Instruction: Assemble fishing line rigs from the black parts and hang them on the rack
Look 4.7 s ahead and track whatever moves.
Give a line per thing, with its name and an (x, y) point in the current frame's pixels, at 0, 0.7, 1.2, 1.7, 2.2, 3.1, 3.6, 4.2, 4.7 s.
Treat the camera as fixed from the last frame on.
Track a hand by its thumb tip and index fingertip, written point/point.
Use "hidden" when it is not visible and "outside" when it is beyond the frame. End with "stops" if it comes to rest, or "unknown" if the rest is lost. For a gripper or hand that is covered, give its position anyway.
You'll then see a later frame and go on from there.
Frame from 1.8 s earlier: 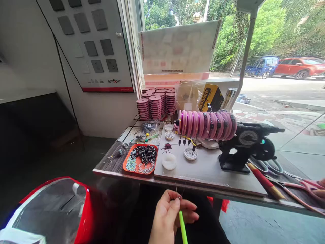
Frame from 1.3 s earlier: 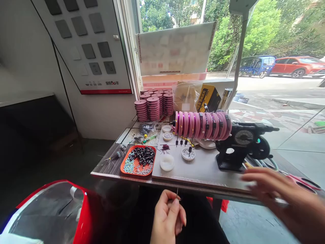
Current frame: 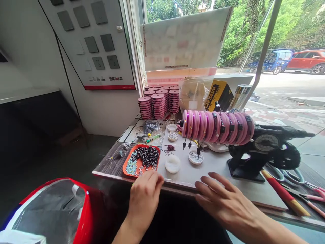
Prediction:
thin fishing line rig with small black parts: hidden hidden hidden (172, 201) (180, 225) (181, 225) (181, 226) hidden hidden
left hand: (160, 177)/(162, 183) (153, 162)/(156, 161) (163, 150)/(164, 153) (175, 202)/(175, 194) (178, 225)/(181, 224) (180, 227)/(182, 231) (180, 226)/(183, 230) (175, 225)/(181, 231) (176, 224)/(179, 232)

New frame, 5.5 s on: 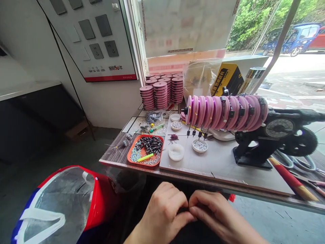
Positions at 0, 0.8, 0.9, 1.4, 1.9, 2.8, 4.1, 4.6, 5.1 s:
thin fishing line rig with small black parts: hidden hidden hidden (186, 199) (187, 189) (186, 189) (187, 191) (187, 191) hidden
left hand: (196, 214)/(188, 213) (183, 193)/(182, 205) (182, 192)/(181, 204) (188, 197)/(185, 201) (185, 189)/(185, 189) (186, 189)/(184, 190) (187, 192)/(188, 198) stops
right hand: (188, 205)/(194, 218) (190, 203)/(185, 198) (191, 202)/(187, 204) (190, 201)/(188, 204) (200, 143)/(202, 143) (204, 141)/(205, 146) (188, 187)/(191, 199) stops

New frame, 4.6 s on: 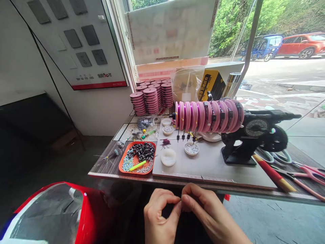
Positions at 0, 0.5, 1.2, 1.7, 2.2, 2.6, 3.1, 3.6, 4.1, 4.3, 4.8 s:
left hand: (181, 200)/(181, 206) (179, 199)/(181, 208) (179, 199)/(181, 208) (177, 192)/(174, 200) (176, 191)/(172, 193) (172, 192)/(169, 190) (176, 194)/(180, 192) (178, 191)/(179, 212) (177, 193)/(176, 211) (177, 192)/(175, 213) (170, 197)/(172, 211)
right hand: (181, 195)/(185, 207) (181, 197)/(185, 208) (181, 196)/(184, 208) (196, 147)/(197, 152) (201, 161)/(199, 160) (182, 202)/(179, 200) (187, 196)/(181, 199) (187, 197)/(181, 201) (183, 199)/(181, 206) stops

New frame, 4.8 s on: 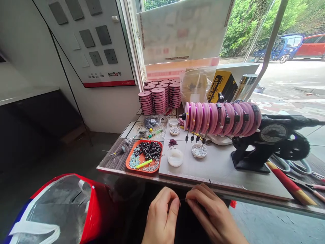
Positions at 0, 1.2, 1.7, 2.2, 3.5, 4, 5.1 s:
thin fishing line rig with small black parts: (183, 200) (173, 195) (175, 195) (177, 196) (174, 194) (174, 191) (174, 176)
left hand: (178, 196)/(179, 210) (155, 174)/(157, 178) (151, 164)/(155, 169) (162, 174)/(158, 179) (171, 189)/(172, 194) (173, 187)/(173, 190) (173, 199)/(171, 173)
right hand: (190, 201)/(187, 207) (176, 193)/(179, 203) unknown

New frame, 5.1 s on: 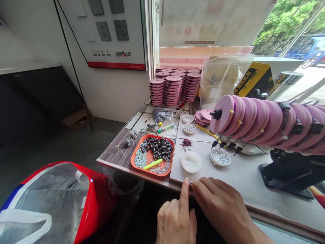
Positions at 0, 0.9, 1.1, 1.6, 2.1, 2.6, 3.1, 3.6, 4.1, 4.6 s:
thin fishing line rig with small black parts: (190, 183) (203, 185) (201, 185) (193, 183) (192, 182) (204, 186) (209, 186) (212, 185) (212, 185) (216, 203)
left hand: (184, 209)/(185, 179) (175, 209)/(184, 181) (181, 210)/(186, 182) (178, 207)/(187, 180) (176, 207)/(185, 182) (173, 208)/(184, 182) (175, 201)/(184, 180) (175, 199)/(184, 179) (174, 198)/(186, 176) (219, 213)/(208, 207)
right hand: (196, 184)/(198, 197) (220, 190)/(215, 195) (218, 188)/(214, 199) (202, 186)/(198, 193) (200, 186)/(196, 192) (230, 192)/(219, 196) (254, 194)/(243, 197) (253, 194)/(245, 200) (256, 193)/(248, 199) (223, 207)/(218, 213)

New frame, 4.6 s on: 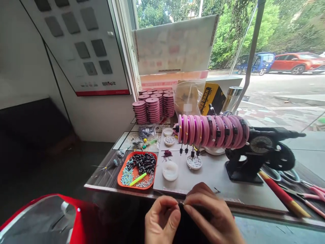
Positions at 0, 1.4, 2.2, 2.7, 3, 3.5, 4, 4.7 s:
thin fishing line rig with small black parts: (182, 203) (183, 209) (187, 206) (183, 205) (182, 205) (181, 207) (185, 209) (190, 216)
left hand: (181, 210)/(179, 208) (182, 207)/(177, 188) (189, 206)/(188, 217) (183, 207)/(185, 220) (186, 208)/(186, 224) (184, 206)/(185, 220) (189, 214)/(192, 224) (193, 218)/(192, 227)
right hand: (187, 205)/(184, 212) (182, 209)/(184, 219) (186, 202)/(190, 215) (189, 204)/(186, 209) (184, 204)/(186, 213) (183, 205)/(183, 210) (185, 203)/(186, 212) (215, 208)/(213, 207)

